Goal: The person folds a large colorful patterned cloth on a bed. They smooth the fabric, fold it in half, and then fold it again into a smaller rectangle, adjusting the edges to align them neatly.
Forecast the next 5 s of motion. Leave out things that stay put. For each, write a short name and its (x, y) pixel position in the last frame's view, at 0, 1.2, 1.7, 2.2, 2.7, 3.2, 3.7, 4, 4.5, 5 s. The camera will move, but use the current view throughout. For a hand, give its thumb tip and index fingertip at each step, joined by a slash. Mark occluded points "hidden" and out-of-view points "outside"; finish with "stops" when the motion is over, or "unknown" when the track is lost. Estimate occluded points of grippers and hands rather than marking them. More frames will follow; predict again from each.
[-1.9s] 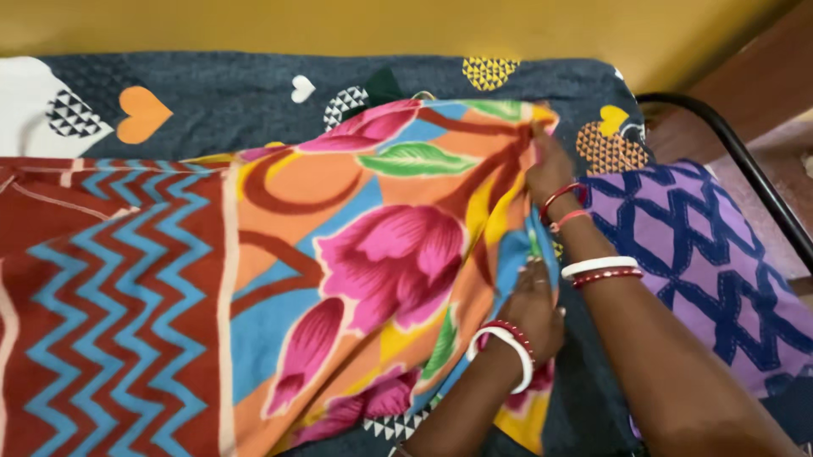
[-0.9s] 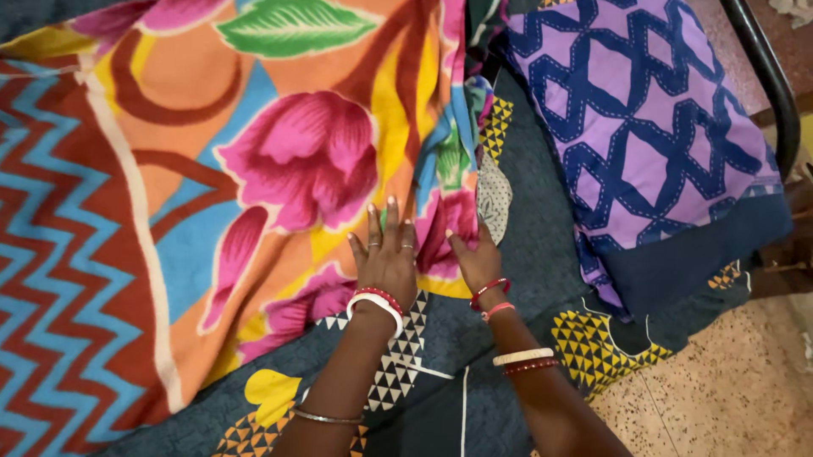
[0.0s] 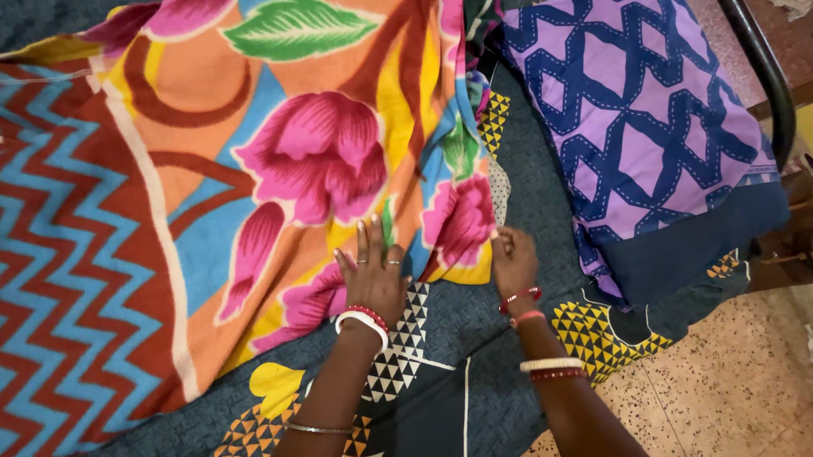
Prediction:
colorful floral and zigzag patterned cloth: (210, 190) (216, 191) (203, 182) (208, 184) (225, 185) (197, 187) (228, 189) (217, 186) (205, 193) (212, 187)
left hand: (406, 279)/(396, 253) (372, 288)/(374, 278) (338, 307)/(333, 296) (331, 310)/(334, 299) (341, 304)/(347, 298) (273, 320)/(270, 284) (323, 327)/(306, 293) (377, 300)/(363, 265) (385, 289)/(372, 253) (375, 288)/(364, 254)
right hand: (496, 240)/(500, 233) (440, 280)/(433, 271) (434, 283)/(436, 267) (490, 269)/(483, 261) (450, 278)/(448, 258) (390, 294)/(364, 273) (419, 296)/(407, 272) (453, 262)/(449, 246) (469, 246)/(506, 229) (473, 252)/(476, 252)

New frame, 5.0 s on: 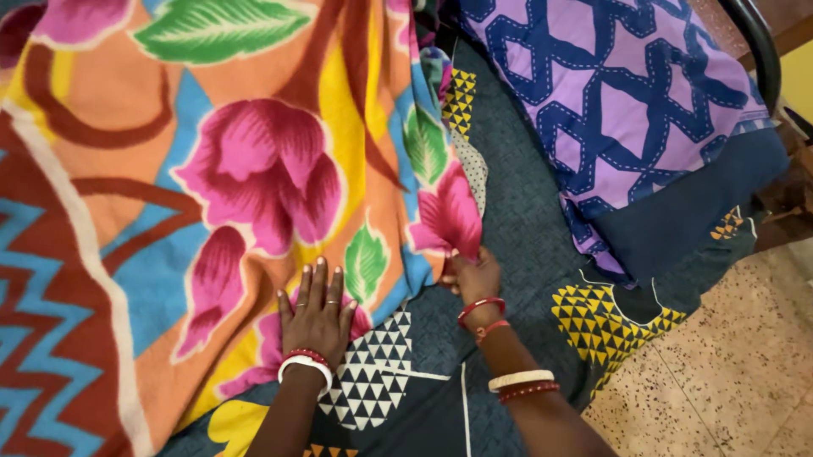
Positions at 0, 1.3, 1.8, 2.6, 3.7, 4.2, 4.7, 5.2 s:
colorful floral and zigzag patterned cloth: (152, 218) (149, 205) (123, 216) (91, 206) (108, 206) (88, 201) (103, 216) (80, 219)
left hand: (350, 303)/(335, 268) (217, 319)/(197, 290) (108, 347)/(71, 324) (39, 343)/outside (39, 343)/outside (31, 338)/outside (27, 332)/outside outside
right hand: (453, 249)/(457, 248) (274, 327)/(277, 277) (215, 320)/(232, 270) (128, 315)/(143, 255) (25, 349)/outside (69, 235)/(66, 183) (40, 304)/(49, 252) (42, 307)/(41, 255)

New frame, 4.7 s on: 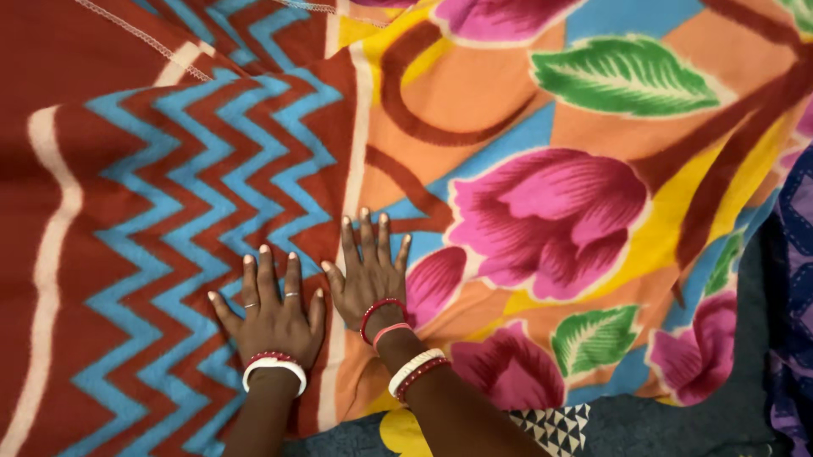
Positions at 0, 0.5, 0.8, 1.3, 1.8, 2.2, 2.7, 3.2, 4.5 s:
colorful floral and zigzag patterned cloth: (409, 207) (397, 204) (394, 204) (392, 197) (396, 198) (395, 203) (397, 209) (403, 210) (434, 226)
left hand: (317, 290)/(287, 253) (287, 233)/(280, 185) (185, 224)/(161, 179) (169, 266)/(137, 223) (176, 277)/(141, 230) (170, 271)/(136, 231) (178, 270)/(144, 229) (177, 278)/(142, 237) (388, 350)/(359, 305)
right hand: (324, 262)/(346, 216) (323, 265)/(341, 216) (317, 264)/(336, 216) (319, 248)/(344, 204) (130, 299)/(144, 227) (380, 181)/(400, 139) (264, 261)/(304, 222) (333, 268)/(355, 222) (515, 354)/(526, 332)

